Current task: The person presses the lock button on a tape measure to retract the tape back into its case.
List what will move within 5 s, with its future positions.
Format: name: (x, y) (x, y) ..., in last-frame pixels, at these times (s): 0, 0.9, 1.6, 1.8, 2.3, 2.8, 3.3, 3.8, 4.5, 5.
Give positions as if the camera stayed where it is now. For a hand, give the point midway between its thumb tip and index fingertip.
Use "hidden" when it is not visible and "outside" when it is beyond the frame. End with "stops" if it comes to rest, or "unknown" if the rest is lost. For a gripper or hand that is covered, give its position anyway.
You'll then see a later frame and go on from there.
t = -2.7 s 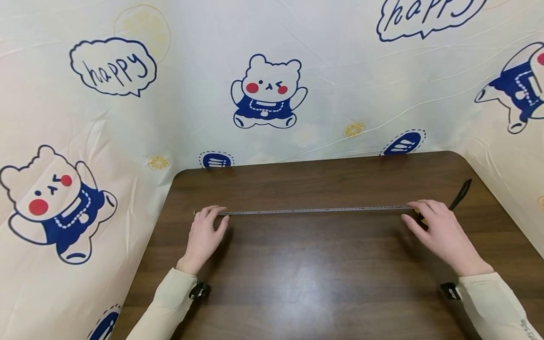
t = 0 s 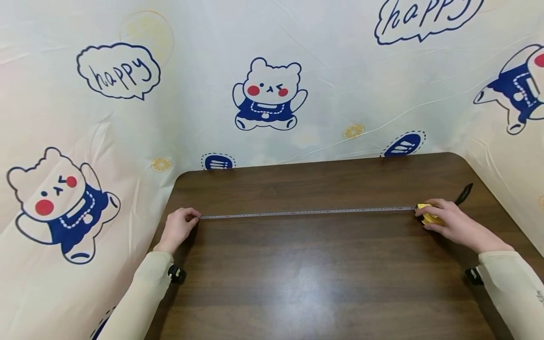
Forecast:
yellow tape measure: (431, 214) (434, 212) (433, 211) (432, 214) (429, 214) (425, 215) (421, 216) (416, 216) (409, 217) (405, 218)
left hand: (189, 218) (189, 217) (190, 217) (190, 217) (195, 217) (198, 217) (201, 217) (204, 218) (208, 217) (210, 218)
right hand: (415, 224) (420, 223) (417, 222) (417, 215) (416, 212) (413, 213) (408, 214) (402, 216) (395, 217) (391, 218)

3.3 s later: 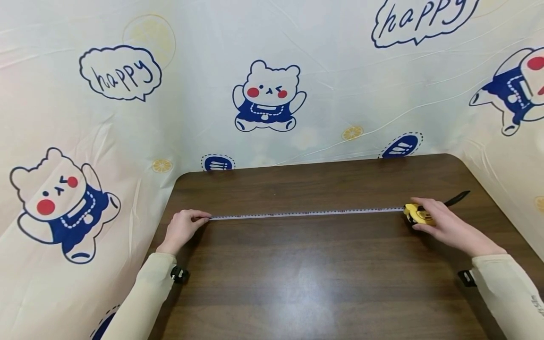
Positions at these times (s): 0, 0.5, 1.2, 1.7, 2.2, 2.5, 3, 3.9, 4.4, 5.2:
yellow tape measure: (418, 215) (413, 216) (406, 216) (402, 217) (399, 218) (396, 218) (394, 219) (388, 219) (385, 220) (380, 220)
left hand: (200, 218) (204, 218) (207, 218) (209, 218) (212, 219) (215, 219) (217, 219) (221, 219) (223, 220) (228, 220)
right hand: (406, 214) (400, 216) (393, 217) (389, 218) (386, 218) (382, 219) (380, 219) (373, 220) (370, 221) (366, 220)

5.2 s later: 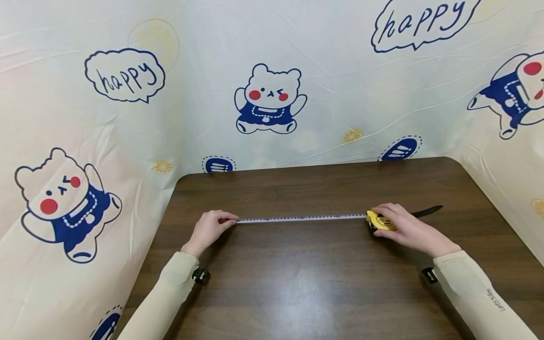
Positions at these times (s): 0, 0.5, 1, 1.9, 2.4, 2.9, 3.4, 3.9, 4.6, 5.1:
yellow tape measure: (380, 222) (377, 222) (372, 223) (366, 223) (363, 223) (359, 224) (356, 224) (353, 224) (350, 225) (347, 224)
left hand: (229, 221) (231, 222) (235, 222) (239, 222) (244, 221) (248, 222) (252, 221) (257, 222) (261, 222) (266, 222)
right hand: (366, 222) (362, 222) (357, 222) (351, 223) (347, 223) (345, 224) (341, 225) (339, 224) (336, 225) (332, 225)

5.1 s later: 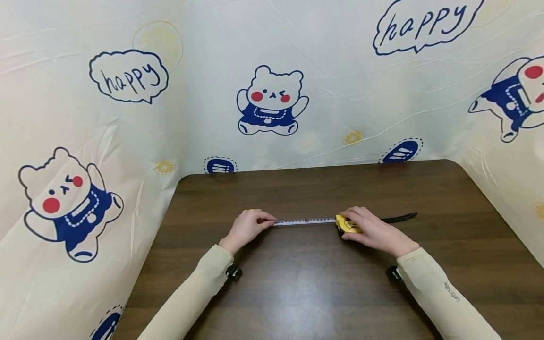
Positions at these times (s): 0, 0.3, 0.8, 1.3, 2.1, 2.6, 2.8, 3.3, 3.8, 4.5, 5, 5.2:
yellow tape measure: (348, 226) (346, 226) (342, 227) (339, 228) (333, 230) (327, 231) (326, 231) (322, 232) (320, 232) (321, 231) (329, 227) (333, 223)
left hand: (267, 223) (269, 224) (273, 224) (279, 224) (285, 226) (289, 226) (290, 226) (295, 225) (299, 225) (295, 223) (286, 220) (280, 215)
right hand: (333, 227) (331, 227) (327, 227) (324, 229) (318, 231) (313, 232) (311, 232) (307, 233) (306, 234) (306, 232) (314, 228) (319, 226)

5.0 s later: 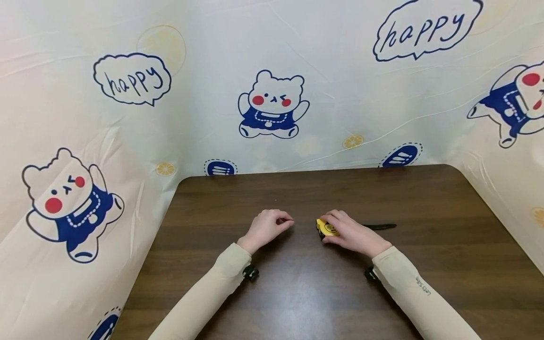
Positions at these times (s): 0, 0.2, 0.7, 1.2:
yellow tape measure: (328, 230) (332, 226) (341, 220) (344, 210)
left hand: (286, 223) (279, 218) (269, 215) (253, 217)
right hand: (314, 230) (318, 229) (327, 221) (332, 211)

